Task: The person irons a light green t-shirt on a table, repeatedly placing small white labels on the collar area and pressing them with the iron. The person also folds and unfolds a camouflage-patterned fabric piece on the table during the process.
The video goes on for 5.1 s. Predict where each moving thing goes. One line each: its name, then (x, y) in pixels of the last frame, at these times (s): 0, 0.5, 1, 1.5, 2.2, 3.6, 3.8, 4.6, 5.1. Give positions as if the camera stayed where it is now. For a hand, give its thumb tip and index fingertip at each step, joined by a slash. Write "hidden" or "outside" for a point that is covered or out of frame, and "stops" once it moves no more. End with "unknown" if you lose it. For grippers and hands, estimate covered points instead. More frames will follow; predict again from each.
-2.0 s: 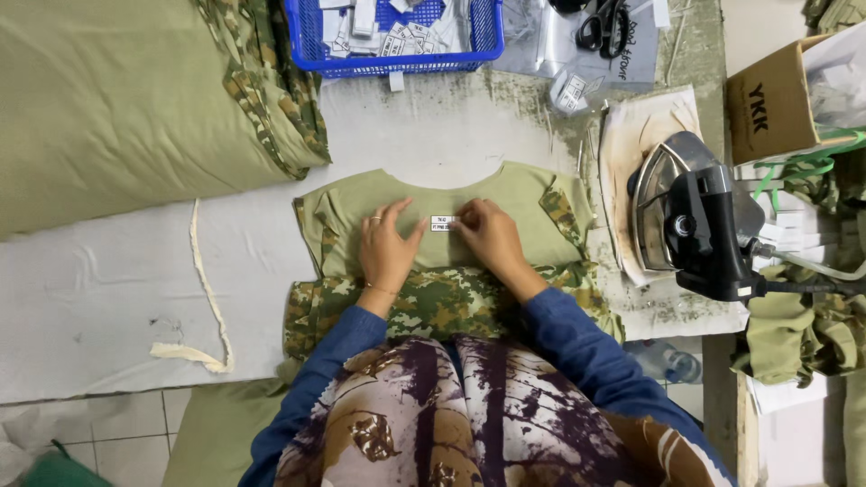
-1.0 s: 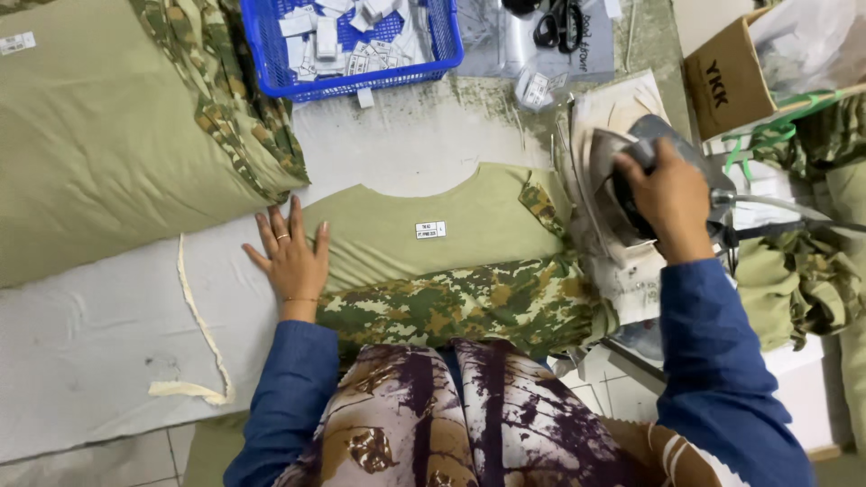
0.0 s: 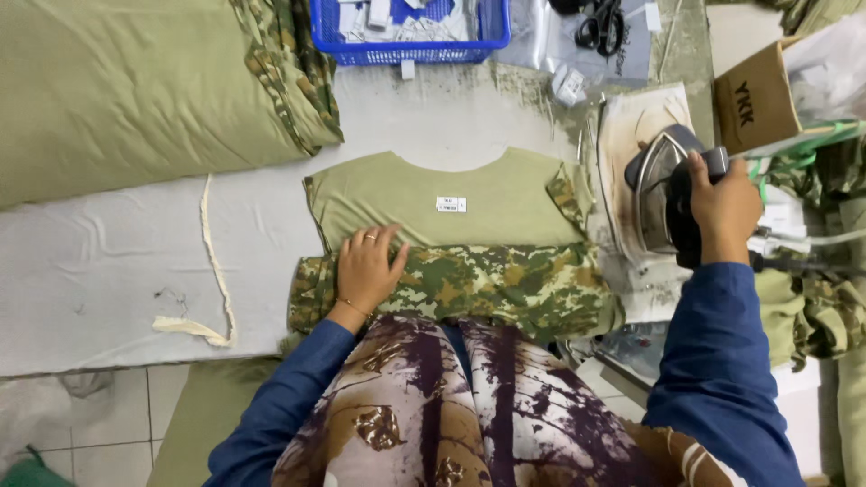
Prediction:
green and camouflage shirt panel: hidden (455, 272) (455, 212) (445, 213) stops
left hand: (407, 246)/(396, 231) (445, 281)/(439, 269) (368, 174)/(369, 166) (371, 169)/(353, 169) (408, 189)/(383, 157) (435, 206)/(425, 206) (439, 211)/(427, 211) (435, 212)/(389, 164) (436, 213)/(394, 166)
right hand: (692, 156)/(724, 174) (464, 271)/(475, 275) (548, 170)/(555, 163) (530, 154)/(535, 151) (570, 83)/(581, 68) (463, 197)/(469, 177) (457, 210)/(460, 200) (459, 210)/(482, 195) (461, 208)/(484, 194)

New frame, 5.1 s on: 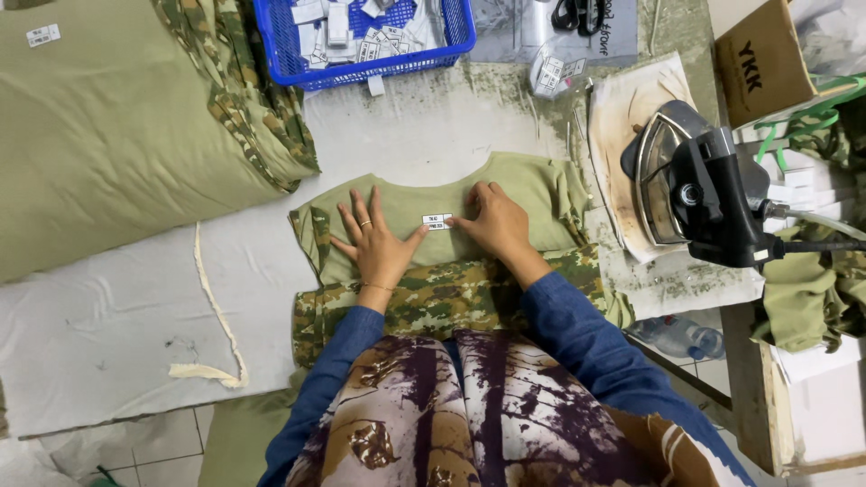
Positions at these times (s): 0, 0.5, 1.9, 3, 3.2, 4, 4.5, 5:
left hand: (424, 231)/(375, 189) (333, 211)/(300, 190) (342, 235)/(321, 215) (337, 238)/(335, 227) (364, 203)/(348, 198) (381, 206)/(351, 177) (407, 227)/(377, 194) (425, 223)/(373, 183)
right hand: (449, 224)/(471, 206) (699, 142)/(733, 150) (672, 152)/(742, 109) (551, 188)/(554, 175) (530, 178)/(532, 164) (556, 71)/(557, 65) (451, 229)/(480, 215) (453, 216)/(483, 204)

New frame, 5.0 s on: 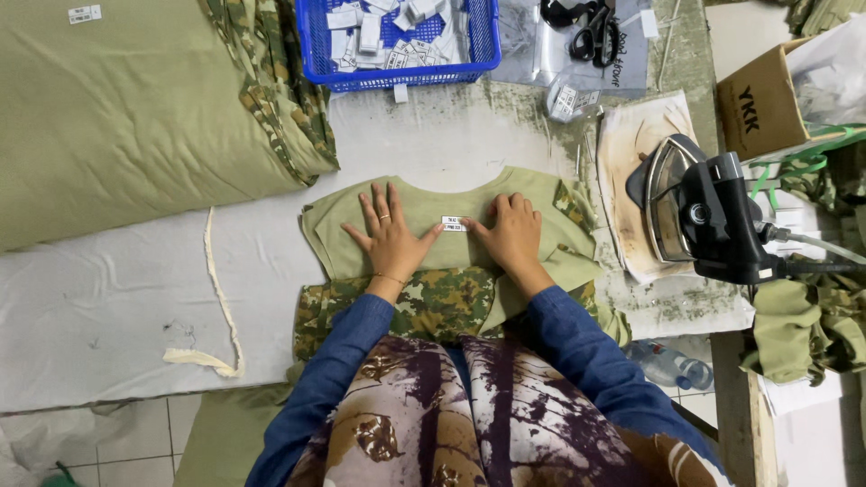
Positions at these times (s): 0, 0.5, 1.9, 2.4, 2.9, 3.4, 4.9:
black steam iron: (704, 210) (704, 210) (631, 201) (702, 221) (704, 213) stops
green and camouflage shirt panel: hidden hidden hidden hidden (448, 285) (451, 230) (449, 230)
left hand: (439, 228)/(391, 185) (435, 222)/(400, 185) (335, 206)/(323, 184) (351, 219)/(337, 199) (416, 295)/(412, 282) (380, 200)/(369, 198) (400, 208)/(368, 175)
right hand: (465, 224)/(495, 216) (473, 225)/(502, 213) (584, 157)/(618, 150) (626, 195)/(639, 167) (480, 299)/(473, 278) (527, 204)/(542, 189) (560, 102)/(568, 85)

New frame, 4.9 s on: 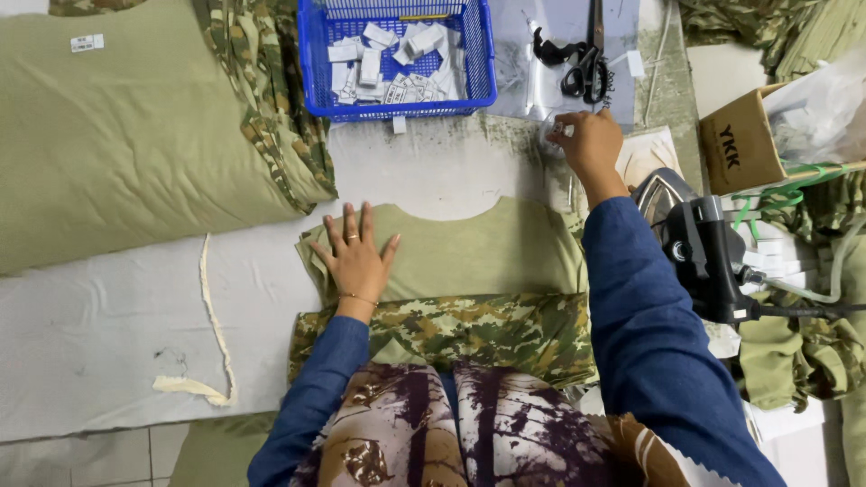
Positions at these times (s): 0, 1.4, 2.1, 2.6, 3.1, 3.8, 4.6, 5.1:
black steam iron: (693, 250) (693, 250) (693, 250) (693, 250) (651, 244) (586, 237) (684, 243) (684, 243)
left hand: (397, 239)/(366, 206) (436, 263)/(391, 217) (436, 260)/(391, 203) (435, 254)/(397, 213) (357, 236)/(325, 211) (370, 286)/(366, 275) (444, 342)/(430, 322) (446, 337)/(442, 332)
right hand: (554, 137)/(561, 122) (544, 159)/(554, 150) (460, 254)/(483, 244) (466, 253)/(488, 242) (624, 211)/(664, 215) (556, 197)/(586, 187) (452, 319)/(459, 325) (471, 339)/(472, 324)

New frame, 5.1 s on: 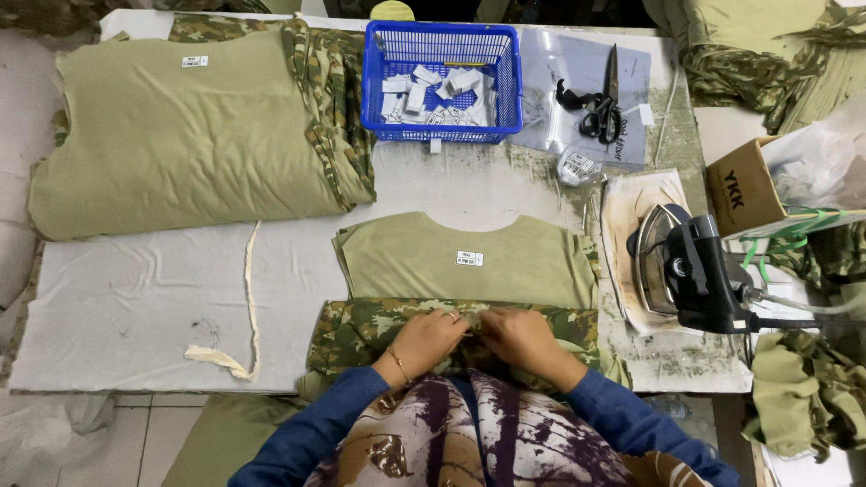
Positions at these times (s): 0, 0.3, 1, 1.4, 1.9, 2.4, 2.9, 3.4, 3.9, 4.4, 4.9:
black steam iron: (690, 268) (690, 268) (690, 268) (690, 268) (690, 268) (690, 268) (690, 268) (690, 268) (690, 268) (690, 268) (601, 249)
green and camouflage shirt panel: (474, 325) (465, 328) (476, 326) (473, 320) (468, 262) stops
left hand: (461, 336)/(458, 330) (456, 329)/(448, 327) (452, 334)/(453, 325) (409, 333)/(402, 323) (399, 217)/(398, 217) (451, 252)/(461, 224) (430, 242)/(416, 210) (457, 261)/(424, 224) (461, 263)/(424, 218) (434, 246)/(413, 216) (393, 235)/(377, 209)
right hand: (485, 340)/(487, 326) (476, 346)/(481, 335) (502, 334)/(504, 324) (542, 335)/(543, 325) (537, 236)/(542, 231) (578, 165)/(583, 160) (493, 263)/(490, 253) (487, 262)/(507, 258) (484, 264)/(505, 257) (573, 241)/(602, 230) (570, 233)/(603, 231)

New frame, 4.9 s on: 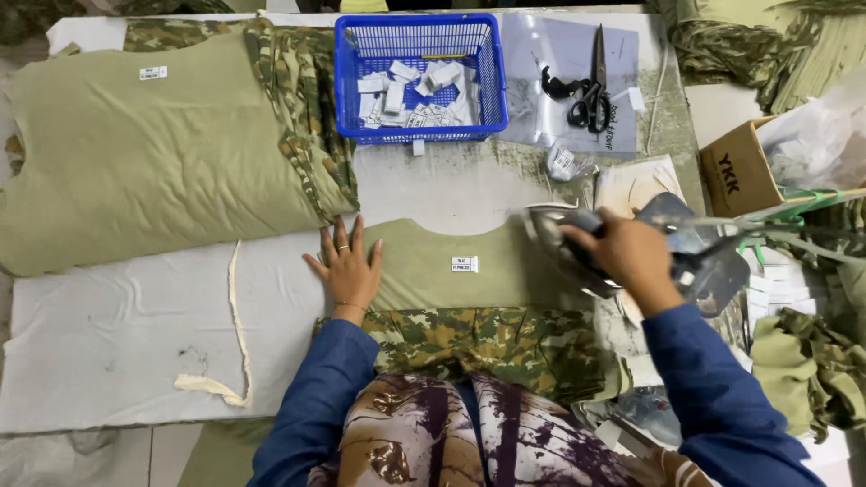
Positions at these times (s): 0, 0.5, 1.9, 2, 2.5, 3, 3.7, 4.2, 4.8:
black steam iron: (595, 250) (521, 247) (695, 263) stops
small white label: hidden hidden hidden hidden hidden hidden (483, 240) (463, 263) (476, 242)
green and camouflage shirt panel: hidden hidden (463, 323) (465, 290) (460, 276) (454, 271) stops
left hand: (379, 245)/(360, 219) (398, 263)/(377, 237) (439, 335)/(430, 310) (400, 296)/(400, 280) (394, 235)/(379, 232) (401, 255)/(379, 224) (402, 252)/(378, 224) (446, 267)/(405, 226) (444, 261)/(407, 226)
right hand: (562, 236)/(596, 230) (488, 236)/(525, 229) (502, 320)/(494, 309) (544, 284)/(536, 270) (541, 231)/(544, 223) (559, 216)/(581, 186) (485, 243)/(499, 236) (473, 267)/(487, 251) (483, 246)/(490, 247)

